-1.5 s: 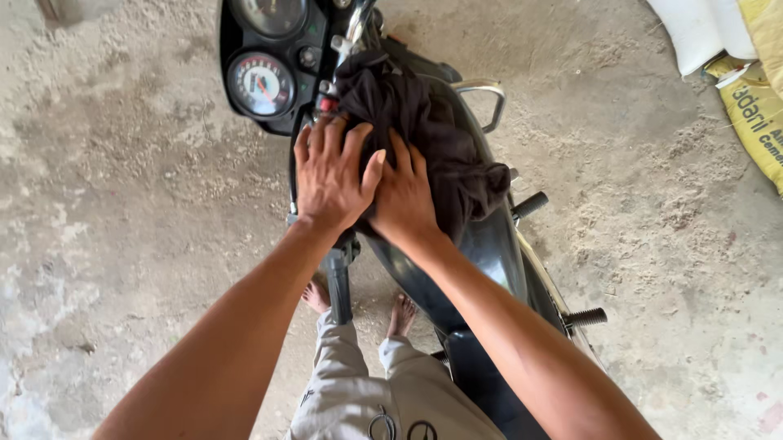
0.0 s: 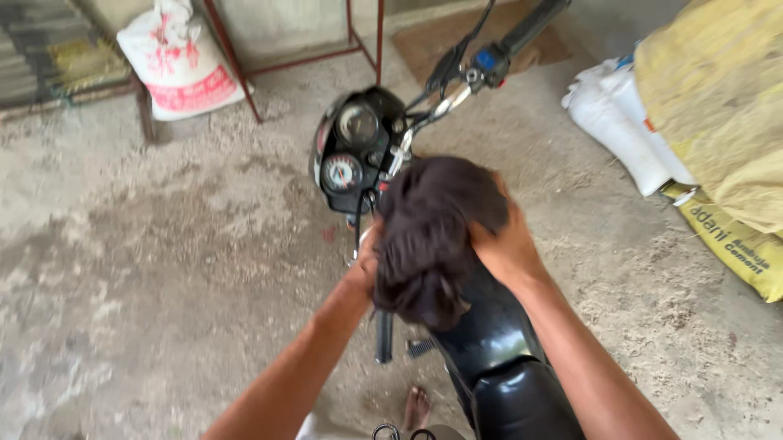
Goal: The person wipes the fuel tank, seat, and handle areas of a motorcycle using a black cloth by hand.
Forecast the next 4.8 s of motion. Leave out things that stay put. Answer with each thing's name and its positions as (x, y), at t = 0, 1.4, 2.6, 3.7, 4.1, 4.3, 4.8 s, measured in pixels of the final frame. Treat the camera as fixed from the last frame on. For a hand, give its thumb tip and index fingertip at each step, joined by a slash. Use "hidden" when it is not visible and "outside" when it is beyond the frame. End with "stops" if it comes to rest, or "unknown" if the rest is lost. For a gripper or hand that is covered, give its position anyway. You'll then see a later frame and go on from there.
black cloth: (431, 232) (398, 194) (424, 202) (416, 204) (423, 201) (418, 205) (419, 211)
left hand: (369, 219)/(396, 197) (402, 139)/(416, 130) (421, 95)/(422, 112) (413, 88)/(417, 112) stops
right hand: (481, 217)/(475, 190) (383, 189)/(414, 160) (378, 186)/(381, 168) (372, 191)/(372, 167) (397, 174)/(400, 151) (379, 189)/(382, 167) (381, 193)/(382, 170)

